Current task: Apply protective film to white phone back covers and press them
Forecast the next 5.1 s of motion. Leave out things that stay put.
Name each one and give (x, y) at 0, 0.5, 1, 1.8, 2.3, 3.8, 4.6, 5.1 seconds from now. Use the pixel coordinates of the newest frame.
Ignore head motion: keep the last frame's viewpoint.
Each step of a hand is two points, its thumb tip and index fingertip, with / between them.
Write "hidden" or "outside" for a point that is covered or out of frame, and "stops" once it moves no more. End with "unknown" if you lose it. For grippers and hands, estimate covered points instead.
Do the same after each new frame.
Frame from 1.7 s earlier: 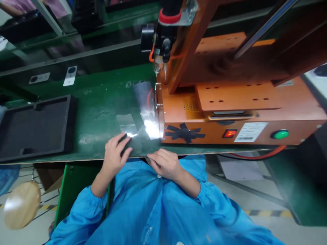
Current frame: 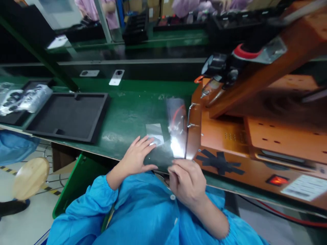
white phone back cover: (117, 77) (120, 71) (118, 74) (145, 148) (145, 147) (145, 147) (142, 148) outside
left hand: (157, 169)/(157, 146) (127, 83)/(125, 81) (122, 71)/(115, 74) (148, 168)/(139, 147) (148, 169)/(146, 156) (148, 168)/(146, 156) (139, 166)/(142, 159) unknown
right hand: (169, 166)/(165, 164) (169, 161)/(165, 163) (171, 160)/(164, 161) (150, 132)/(150, 137) (145, 133)/(145, 136) (147, 132)/(146, 135) (139, 160)/(140, 151) outside

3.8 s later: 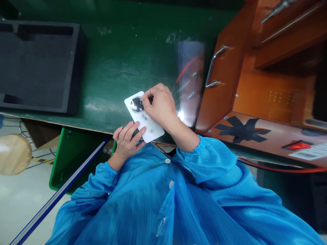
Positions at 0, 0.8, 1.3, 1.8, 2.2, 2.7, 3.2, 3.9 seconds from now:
white phone back cover: (144, 117) (144, 120) hidden hidden hidden outside outside outside
left hand: (147, 140)/(144, 128) (137, 140)/(140, 132) unknown
right hand: (145, 96)/(143, 101) (140, 135)/(139, 123) unknown

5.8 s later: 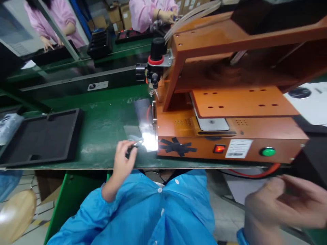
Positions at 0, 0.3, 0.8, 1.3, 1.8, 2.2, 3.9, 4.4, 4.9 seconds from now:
white phone back cover: (98, 86) (98, 86) (98, 86) (98, 86) (98, 86) (98, 86) (107, 89) (111, 89) (108, 101)
small clear film sheet: (133, 135) (133, 135) (131, 136) (131, 144) (130, 141) (127, 136) hidden (129, 135) (129, 135)
left hand: (134, 147)/(135, 142) (107, 136)/(108, 133) (132, 139)/(133, 134) (133, 142)/(133, 142) (133, 142)/(132, 141) (133, 145)/(133, 137) (124, 90)/(123, 84) (123, 94)/(122, 90) unknown
right hand: (266, 180)/(291, 164) (179, 174)/(171, 175) (133, 144)/(130, 143) (133, 142)/(128, 141) (129, 141)/(131, 144) (132, 140)/(130, 141) (143, 160)/(139, 163) stops

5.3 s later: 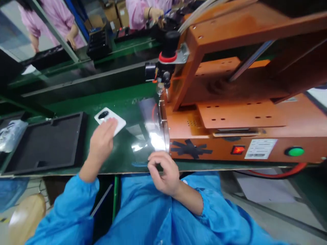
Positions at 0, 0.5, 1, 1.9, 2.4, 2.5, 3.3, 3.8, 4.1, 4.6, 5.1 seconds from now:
white phone back cover: (110, 120) (128, 158) (132, 157) (133, 157) (133, 157) (133, 157) (129, 158) (194, 182) (297, 189) (293, 135) (245, 112)
left hand: (110, 130)/(118, 119) (135, 182)/(134, 166) (135, 176)/(131, 164) (135, 176)/(132, 165) (135, 177)/(132, 165) (135, 177)/(132, 165) (128, 178)/(128, 165) (138, 149)/(140, 143) (244, 122)/(234, 103) (258, 99)/(264, 88) (211, 158)/(209, 155)
right hand: (150, 161)/(149, 165) (130, 138)/(132, 143) (125, 146)/(126, 150) (128, 143)/(128, 147) (127, 143)/(128, 146) (128, 143)/(128, 146) (138, 179)/(132, 171) (221, 212)/(212, 211) (317, 234)/(320, 236) (312, 166)/(301, 155) (263, 131)/(244, 119)

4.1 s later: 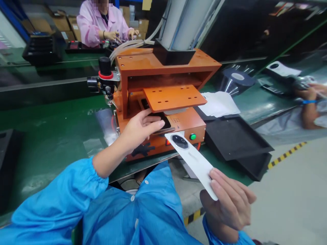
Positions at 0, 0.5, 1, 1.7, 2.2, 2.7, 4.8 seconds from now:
white phone back cover: hidden hidden (151, 148) (105, 164) hidden hidden (207, 106)
white phone back cover: (193, 161) (184, 129) (166, 118) (156, 115) stops
left hand: (161, 124)/(157, 113) (167, 110)/(169, 104) (150, 154)/(151, 152) (103, 176)/(101, 171) (141, 175)/(139, 180) (143, 167)/(137, 175) (107, 170)/(109, 170)
right hand: (205, 184)/(203, 184) (195, 145)/(188, 139) (175, 129)/(166, 123) (161, 122)/(161, 116) (183, 140)/(181, 130) (194, 146)/(194, 134) (203, 106)/(215, 116)

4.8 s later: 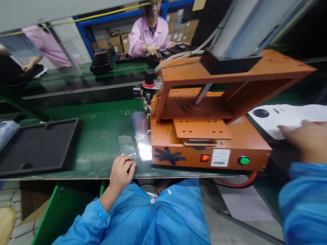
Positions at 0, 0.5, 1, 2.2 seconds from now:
left hand: (132, 163)/(134, 164) (81, 152)/(83, 151) (107, 163)/(108, 156) (121, 145)/(120, 137)

